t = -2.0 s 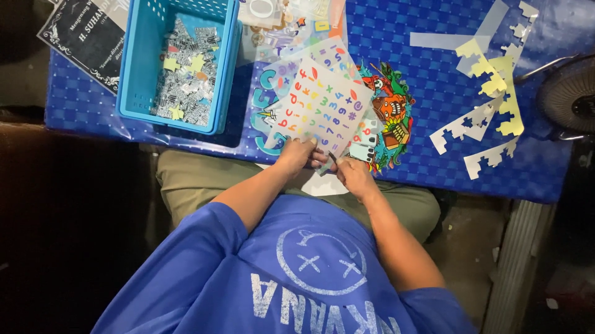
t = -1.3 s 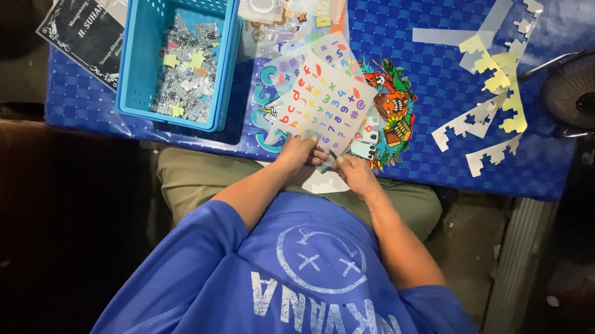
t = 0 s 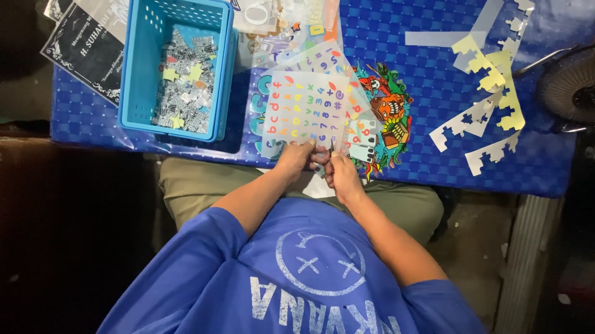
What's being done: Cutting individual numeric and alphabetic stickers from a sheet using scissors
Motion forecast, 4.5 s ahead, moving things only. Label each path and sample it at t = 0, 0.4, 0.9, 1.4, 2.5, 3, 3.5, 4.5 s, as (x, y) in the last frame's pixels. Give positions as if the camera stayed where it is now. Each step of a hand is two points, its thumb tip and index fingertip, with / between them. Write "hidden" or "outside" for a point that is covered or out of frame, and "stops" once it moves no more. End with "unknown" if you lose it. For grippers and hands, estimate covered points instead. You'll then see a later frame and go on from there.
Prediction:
left hand: (317, 140)/(313, 147) (318, 139)/(319, 150) (319, 140)/(320, 150) (318, 140)/(313, 146) (316, 140)/(319, 150) (318, 144)/(319, 156) (316, 145)/(319, 158) (316, 146)/(313, 154)

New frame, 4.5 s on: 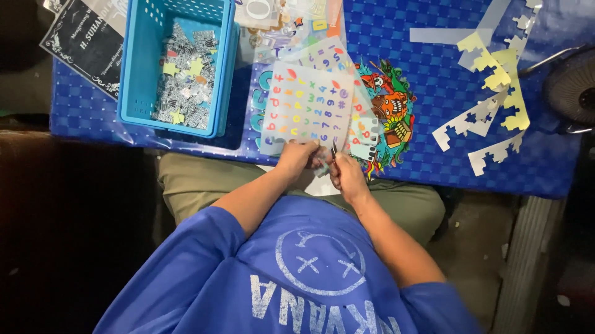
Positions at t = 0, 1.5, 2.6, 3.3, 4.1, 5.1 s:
translucent alphabet and number sticker sheet: (308, 109) (321, 109) stops
right hand: (336, 156)/(327, 165) (350, 154)/(336, 166) (336, 162)/(328, 169) stops

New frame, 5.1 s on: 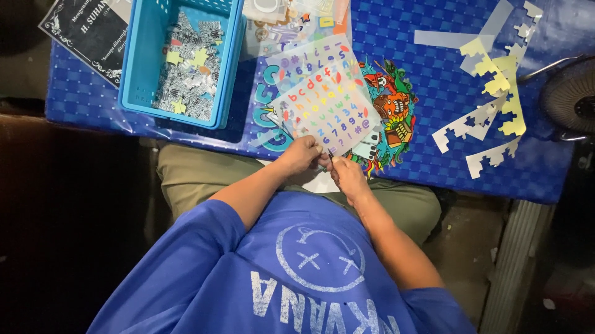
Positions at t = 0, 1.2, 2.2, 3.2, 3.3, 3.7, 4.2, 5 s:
translucent alphabet and number sticker sheet: (325, 110) (326, 110) (324, 106) (311, 102) (309, 103) (309, 104) (314, 104) (320, 107)
small red-handled scissors: (333, 162) (333, 161) (354, 142) (341, 151) (336, 159) (333, 159) (332, 152) (345, 145)
left hand: (324, 148)/(323, 153) (322, 148)/(322, 152) (324, 146)/(322, 150) (322, 127)/(326, 140) (322, 126)/(323, 139) (320, 128)/(324, 140) (325, 129)/(325, 142) (340, 122)/(334, 134)
right hand: (336, 160)/(330, 170) (336, 161)/(329, 170) (346, 142)/(340, 142) (344, 145)/(332, 155) (338, 152)/(329, 156) (335, 150)/(326, 156) (335, 143)/(326, 156) (348, 140)/(337, 143)

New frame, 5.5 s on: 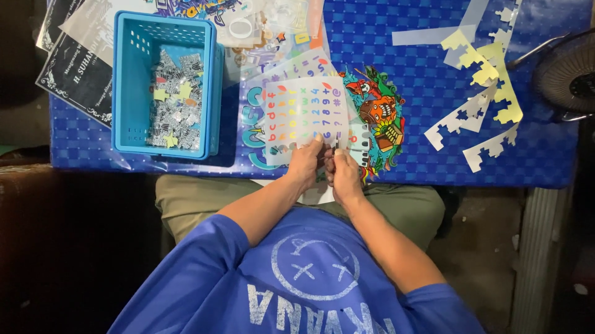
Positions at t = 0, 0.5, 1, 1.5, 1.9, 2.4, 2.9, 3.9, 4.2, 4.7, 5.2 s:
left hand: (321, 136)/(319, 145) (321, 135)/(326, 145) (317, 130)/(324, 140) (314, 131)/(324, 142) (314, 130)/(323, 142) (326, 134)/(320, 146) (338, 134)/(328, 143) (335, 136)/(330, 141) (339, 135)/(331, 143) (334, 135)/(330, 142) (331, 134)/(330, 141)

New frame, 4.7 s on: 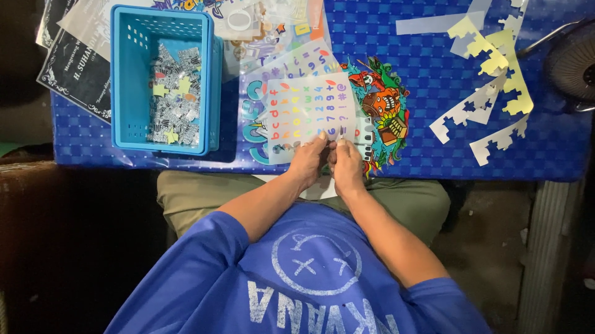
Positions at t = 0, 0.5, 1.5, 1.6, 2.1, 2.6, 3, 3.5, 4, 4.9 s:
translucent alphabet and number sticker sheet: (311, 117) (311, 117) (291, 104) (291, 100) (287, 106) (287, 103) (293, 102) (292, 102) (292, 102) (288, 108)
small red-handled scissors: (339, 145) (339, 144) (363, 143) (367, 141) (349, 135) (336, 122) (373, 127) (356, 134) (387, 139) (359, 147)
left hand: (335, 129)/(332, 136) (332, 128)/(331, 135) (302, 115)/(314, 128) (295, 110)/(305, 121) (284, 106)/(293, 118) (292, 121)/(298, 133) (326, 157)/(321, 171) (337, 142)/(336, 139) (215, 95)/(217, 92) (307, 169)/(302, 138)
right hand: (343, 140)/(331, 150) (343, 141)/(332, 151) (357, 143)/(348, 151) (357, 141)/(354, 151) (343, 134)/(346, 131) (336, 134)/(340, 125) (357, 130)/(364, 122) (341, 136)/(346, 132) (374, 139)/(376, 137) (354, 152)/(351, 149)

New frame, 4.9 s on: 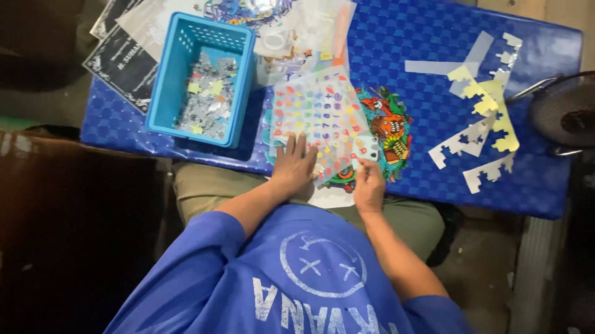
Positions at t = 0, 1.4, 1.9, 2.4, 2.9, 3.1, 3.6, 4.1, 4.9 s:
translucent alphabet and number sticker sheet: (307, 119) (317, 117) (320, 118) (335, 140) (341, 130) (343, 132) (336, 149) (323, 145) (323, 140)
small red-handled scissors: (366, 161) (355, 169) (349, 168) (353, 161) (386, 152) (389, 157) (365, 190) (374, 174) (325, 191)
translucent alphabet and number sticker sheet: (323, 126) (334, 133) (324, 133) stops
left hand: (316, 177)/(315, 147) (292, 134)/(304, 128) (305, 140)/(306, 132) (311, 141)/(317, 134) (295, 109)/(298, 97) (289, 114)/(283, 112) (315, 166)/(310, 168) (308, 169)/(308, 167) (312, 167)/(313, 162)
right hand: (362, 166)/(359, 162) (352, 166)/(354, 152) (344, 153)/(341, 144) (354, 145)/(352, 137) (379, 140)/(377, 143) (379, 149)/(378, 152) (366, 172)/(370, 178) (376, 176)/(377, 163) (322, 178)/(316, 187)

